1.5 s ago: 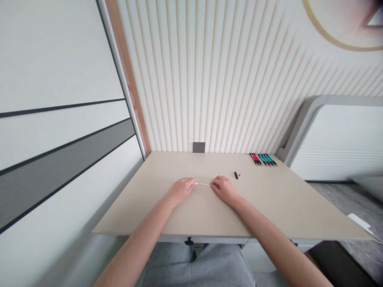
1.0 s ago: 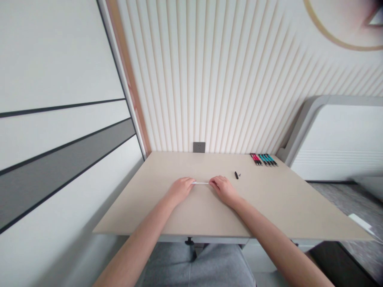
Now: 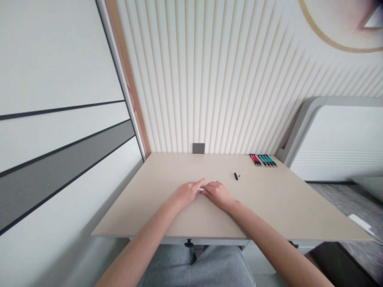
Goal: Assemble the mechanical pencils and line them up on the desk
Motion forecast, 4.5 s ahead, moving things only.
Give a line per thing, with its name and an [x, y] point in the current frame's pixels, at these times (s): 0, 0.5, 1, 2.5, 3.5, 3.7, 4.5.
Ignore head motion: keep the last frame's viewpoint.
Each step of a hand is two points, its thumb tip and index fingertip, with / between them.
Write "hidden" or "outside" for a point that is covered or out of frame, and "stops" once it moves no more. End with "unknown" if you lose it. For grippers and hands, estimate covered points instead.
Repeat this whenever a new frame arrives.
white pencil barrel with black clip: [200, 190] [199, 189] [201, 188] [202, 186] [203, 184] [204, 186] [200, 180]
left hand: [200, 191]/[206, 179] [198, 190]/[204, 178] [198, 192]/[205, 184] [193, 186]/[197, 186] [194, 186]/[197, 185] [195, 187]/[198, 186] [192, 183]/[195, 182]
right hand: [203, 192]/[202, 191] [202, 192]/[203, 190] [206, 191]/[206, 191] [212, 187]/[212, 189] [215, 186]/[214, 189] [213, 186]/[212, 188] [218, 181]/[215, 183]

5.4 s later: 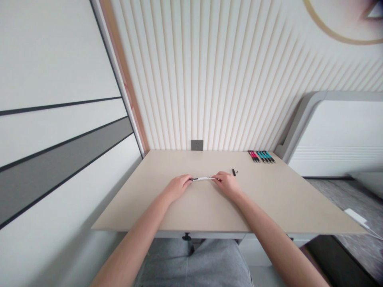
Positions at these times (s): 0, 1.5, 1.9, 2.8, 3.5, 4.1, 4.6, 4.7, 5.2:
right hand: [214, 178]/[211, 180] [221, 171]/[220, 170] [220, 173]/[215, 172] [215, 175]/[212, 176] [216, 176]/[213, 173] [216, 176]/[214, 176] [216, 176]/[214, 176] [216, 177]/[213, 176] [213, 179]/[211, 178]

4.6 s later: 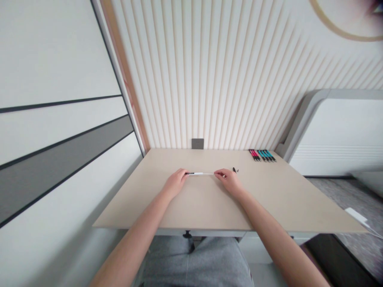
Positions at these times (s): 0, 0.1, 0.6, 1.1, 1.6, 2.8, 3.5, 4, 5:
black pencil grip section: [235, 170] [235, 170] [235, 170] [235, 170] hidden [235, 171] [229, 171] [218, 170] [216, 172]
right hand: [217, 175]/[214, 175] [217, 175]/[214, 175] [214, 177]/[211, 177] [214, 176]/[210, 172] [230, 170]/[228, 170] [236, 173]/[236, 173] [234, 171]/[231, 170] [221, 171]/[218, 170] [219, 172]/[216, 172]

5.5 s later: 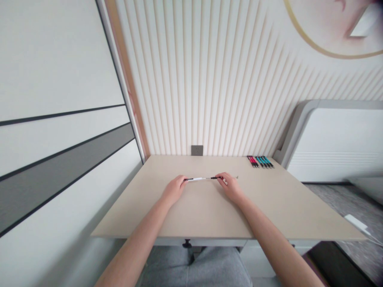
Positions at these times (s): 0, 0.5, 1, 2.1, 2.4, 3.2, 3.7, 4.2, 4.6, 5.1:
white pencil barrel with black clip: [194, 179] [199, 184] [199, 184] [201, 185] [200, 183] [202, 183] [203, 185] [199, 182] [199, 182] [198, 180]
black pencil grip section: [215, 178] [211, 184] [211, 184] [212, 185] [212, 183] [212, 182] [213, 183] [211, 183] [211, 183] [209, 180]
small silver pencil tip: [238, 177] [238, 177] [238, 177] [238, 177] [238, 177] [238, 177] [238, 177] [230, 178] [224, 179] [216, 180]
right hand: [219, 179]/[215, 178] [214, 184]/[212, 178] [211, 186]/[210, 185] [215, 182]/[216, 192] [213, 185]/[212, 183] [214, 183]/[212, 185] [215, 184]/[213, 184] [222, 177]/[219, 174] [235, 178]/[233, 177] [217, 180]/[216, 179]

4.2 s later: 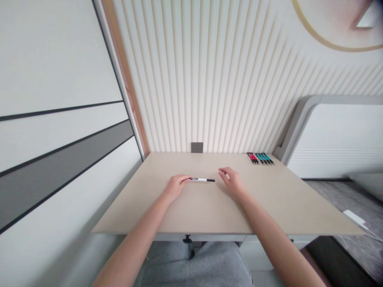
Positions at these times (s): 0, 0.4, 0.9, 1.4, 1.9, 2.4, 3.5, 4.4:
small silver pencil tip: [230, 175] [223, 175] [216, 176] stops
right hand: [222, 174]/[219, 171] [235, 175]/[233, 174] [217, 176]/[216, 175] [215, 180]/[213, 179] [215, 179]/[213, 178] [217, 175]/[215, 186] [216, 178]/[218, 189] [216, 178]/[216, 186]

